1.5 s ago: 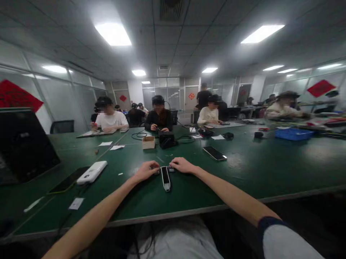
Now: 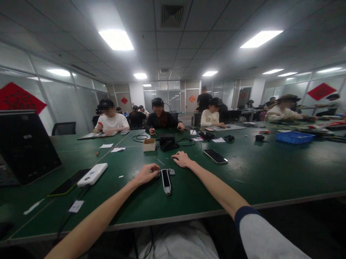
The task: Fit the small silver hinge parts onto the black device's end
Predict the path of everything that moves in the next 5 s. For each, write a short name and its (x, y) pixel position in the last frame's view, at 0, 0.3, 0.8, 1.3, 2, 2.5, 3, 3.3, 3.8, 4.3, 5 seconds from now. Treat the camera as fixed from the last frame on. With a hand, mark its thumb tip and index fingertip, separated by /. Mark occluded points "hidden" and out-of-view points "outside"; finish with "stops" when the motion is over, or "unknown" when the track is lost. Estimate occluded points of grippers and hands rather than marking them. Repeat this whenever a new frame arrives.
right hand: (174, 159)/(172, 156) (175, 160)/(175, 161) (161, 163)/(160, 165) (162, 162)/(162, 166) (172, 171)/(172, 170) stops

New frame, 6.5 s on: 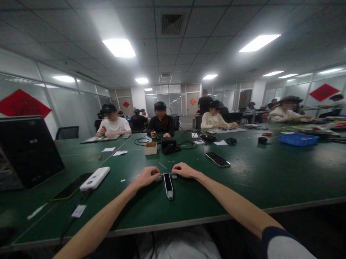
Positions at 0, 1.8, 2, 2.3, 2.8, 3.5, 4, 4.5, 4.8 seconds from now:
black device with silver frame: (168, 186) (198, 158) stops
right hand: (172, 172)/(172, 174) (192, 155)/(193, 151) (191, 155)/(192, 153) (191, 156)/(191, 153) (193, 156)/(189, 152) (193, 157)/(189, 154) (194, 156)/(189, 153) (193, 156)/(189, 153) (192, 156)/(189, 150)

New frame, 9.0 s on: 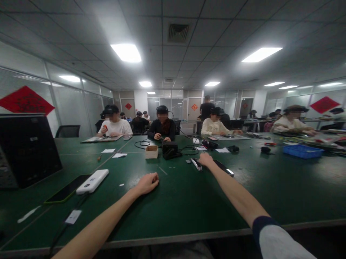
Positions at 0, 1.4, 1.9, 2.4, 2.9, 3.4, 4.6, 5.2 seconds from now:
black device with silver frame: hidden (196, 163) (200, 162) (201, 160) (200, 161) (194, 160) (164, 193) (164, 193)
left hand: (158, 181)/(158, 182) (158, 181)/(158, 182) (158, 181)/(158, 182) (158, 181)/(158, 182) (158, 182)/(158, 182) (159, 181)/(158, 180) (160, 178)/(164, 179) (161, 178)/(165, 179)

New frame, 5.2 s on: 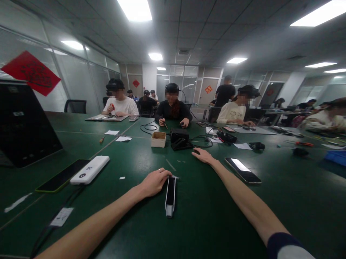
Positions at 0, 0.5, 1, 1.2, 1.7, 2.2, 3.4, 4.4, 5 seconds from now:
bunch of small silver hinge parts: (197, 153) (197, 163) (206, 166) stops
tiny silver washer: hidden hidden hidden hidden (205, 167) (213, 171) (180, 174) stops
right hand: (192, 153)/(193, 150) (193, 165)/(190, 162) (202, 160)/(200, 155) (202, 161)/(200, 157) (211, 170)/(204, 168) (214, 171)/(213, 173) (183, 175)/(179, 174) stops

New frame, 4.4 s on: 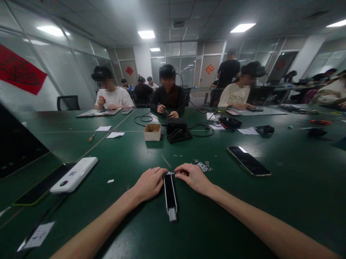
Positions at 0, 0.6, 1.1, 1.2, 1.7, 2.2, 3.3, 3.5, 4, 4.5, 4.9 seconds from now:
right hand: (176, 176)/(174, 173) (175, 175)/(173, 174) (177, 177)/(174, 175) (178, 176)/(174, 174) (176, 175)/(174, 175) (177, 174)/(173, 175) (177, 173)/(172, 170) (176, 175)/(171, 171) (176, 176)/(172, 175) (199, 157)/(197, 157) (209, 163)/(206, 163)

